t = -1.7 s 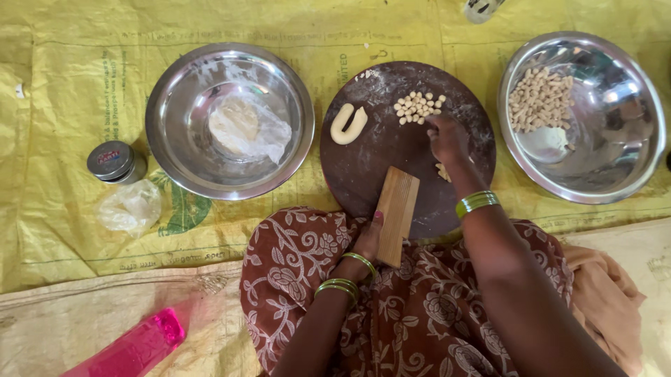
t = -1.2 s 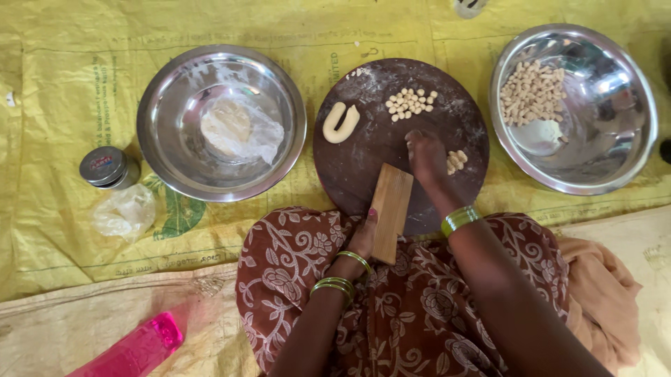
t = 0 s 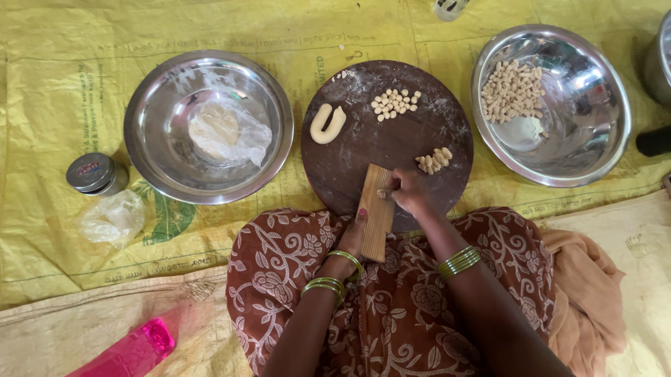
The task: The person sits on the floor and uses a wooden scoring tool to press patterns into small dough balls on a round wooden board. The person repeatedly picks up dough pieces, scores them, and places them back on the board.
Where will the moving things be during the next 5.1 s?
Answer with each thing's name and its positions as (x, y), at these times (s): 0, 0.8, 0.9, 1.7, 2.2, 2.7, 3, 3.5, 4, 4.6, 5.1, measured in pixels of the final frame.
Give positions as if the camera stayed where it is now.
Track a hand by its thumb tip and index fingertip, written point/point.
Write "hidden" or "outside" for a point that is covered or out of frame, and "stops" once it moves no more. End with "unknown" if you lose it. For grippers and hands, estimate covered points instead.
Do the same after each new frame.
small dough piece: (382, 194) (383, 176) (383, 177) (423, 154) hidden hidden hidden (429, 149) stops
small dough piece: hidden hidden hidden hidden hidden (393, 141) (394, 147) (387, 189) (383, 196) (385, 181) (387, 181)
right hand: (388, 193)/(390, 188) (385, 172)/(389, 169) (387, 169)/(389, 167) (430, 162)/(429, 161) (396, 129)/(395, 112) (398, 141)/(392, 135) (394, 148)/(395, 142) (387, 191)/(388, 189) (381, 198)/(384, 194) (387, 177)/(391, 175) (381, 174)/(389, 174)

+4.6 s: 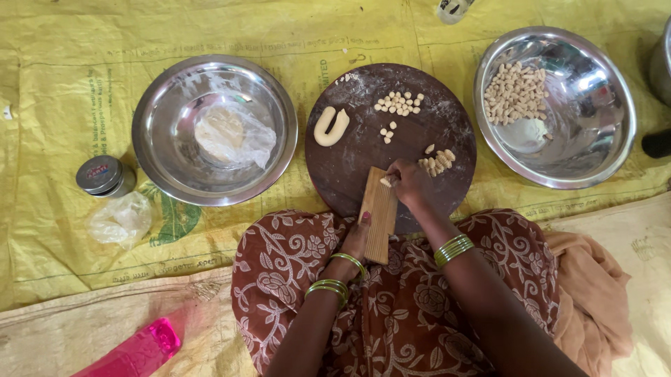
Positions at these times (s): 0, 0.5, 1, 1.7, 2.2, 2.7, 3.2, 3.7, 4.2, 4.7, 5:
small dough piece: (386, 182) (388, 182) (461, 162) (445, 160) hidden hidden hidden hidden hidden hidden hidden
small dough piece: (384, 132) (384, 132) (384, 132) (384, 132) (384, 132) (385, 146) (388, 156) (390, 167) (392, 177) (386, 190) (386, 192)
left hand: (366, 210)/(371, 220) (366, 211)/(374, 219) (371, 216)/(368, 224) (371, 212)/(380, 224) (368, 216)/(371, 224) (372, 215)/(372, 223) (370, 216)/(373, 223) (372, 214)/(369, 221) (364, 208)/(385, 223) stops
right hand: (388, 179)/(392, 176) (382, 175)/(390, 176) (462, 163)/(468, 158) (441, 155)/(448, 153) (418, 136)/(406, 129) (389, 145)/(395, 138) (398, 147)/(394, 138) (391, 149)/(388, 140) (391, 178)/(392, 174) (385, 193)/(383, 187) (386, 195)/(387, 192)

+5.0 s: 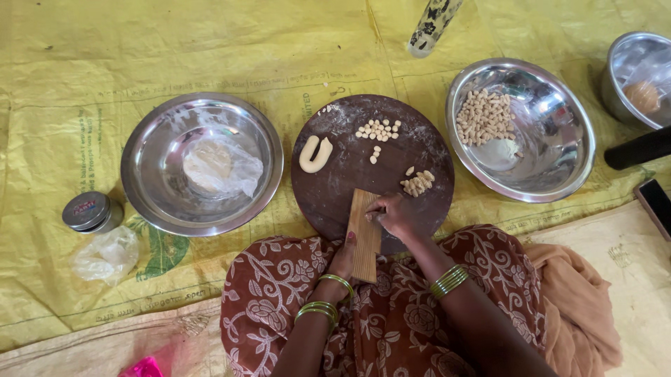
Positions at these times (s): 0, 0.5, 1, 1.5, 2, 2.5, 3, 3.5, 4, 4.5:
small dough piece: (370, 216) (371, 223) (373, 212) (372, 208) (385, 194) (412, 177) hidden hidden hidden hidden
small dough piece: (375, 154) (375, 154) (375, 154) (375, 154) (375, 154) (375, 154) (375, 168) (372, 215) stops
right hand: (370, 218)/(370, 216) (371, 223)/(371, 219) (374, 209)/(377, 205) (373, 199)/(379, 197) (384, 195)/(387, 190) (410, 176)/(415, 175) (375, 175)/(377, 171) (372, 217)/(373, 213) (370, 219)/(374, 217) (371, 211)/(379, 205)

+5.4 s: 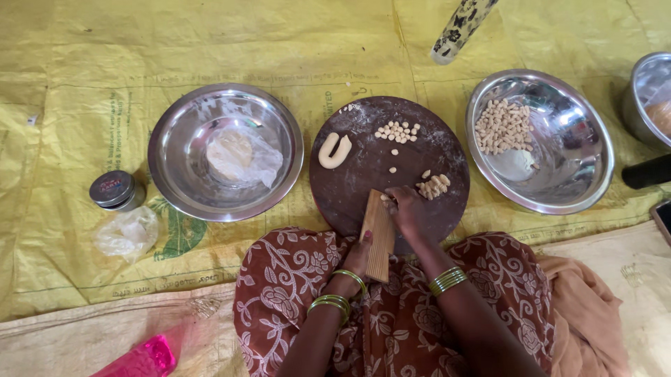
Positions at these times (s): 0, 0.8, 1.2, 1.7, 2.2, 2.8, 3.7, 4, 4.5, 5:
small dough piece: (385, 198) (430, 168) stops
small dough piece: (392, 170) (392, 170) (394, 171) (389, 208) (387, 215) (385, 206) (389, 202) (413, 181) (416, 175) (420, 170)
small dough piece: (394, 152) (394, 152) (394, 152) (394, 152) (394, 152) (394, 152) (394, 152) (394, 152) (394, 152) (399, 185)
right hand: (387, 203)/(389, 192) (428, 169)/(432, 168) (394, 182)/(390, 178) (389, 209)/(390, 205) (386, 219)/(388, 216) (384, 206)/(392, 203) (386, 205)/(389, 198) (416, 183)/(413, 179) (415, 158)/(410, 151) (394, 186)/(393, 182)

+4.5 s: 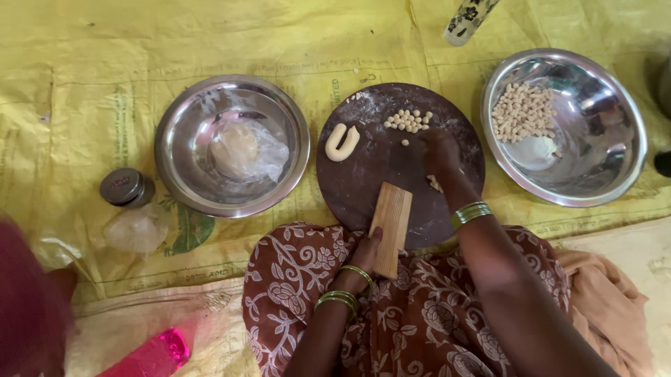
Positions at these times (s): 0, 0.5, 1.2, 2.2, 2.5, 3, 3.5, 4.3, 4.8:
small dough piece: (405, 142) (406, 175) (392, 205) (396, 191) (404, 185) hidden hidden (434, 144) (434, 144)
small dough piece: hidden hidden hidden hidden hidden (420, 126) (407, 143) (395, 206) (391, 209)
right hand: (424, 145)/(418, 138) (401, 176)/(400, 171) (392, 208)/(395, 207) (399, 174)/(404, 188) (399, 177)/(401, 179) (424, 142)/(420, 131) (427, 148)/(418, 137) (392, 207)/(392, 204) (388, 209)/(396, 200)

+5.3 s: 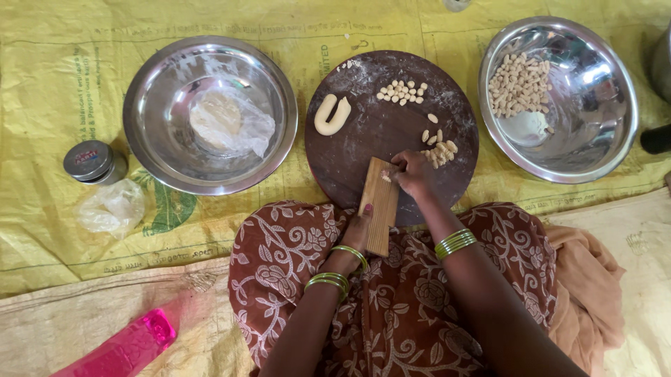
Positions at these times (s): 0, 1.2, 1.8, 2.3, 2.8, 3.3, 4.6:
small dough piece: (386, 177) (412, 145) hidden hidden (434, 136) stops
small dough piece: hidden hidden (424, 105) (400, 134) (390, 183) (387, 191) (384, 174)
right hand: (387, 174)/(395, 163) (422, 146)/(414, 139) (428, 117)/(422, 107) (403, 134)/(397, 130) (393, 185)/(393, 178) (387, 191)/(389, 188) (383, 179)/(390, 175)

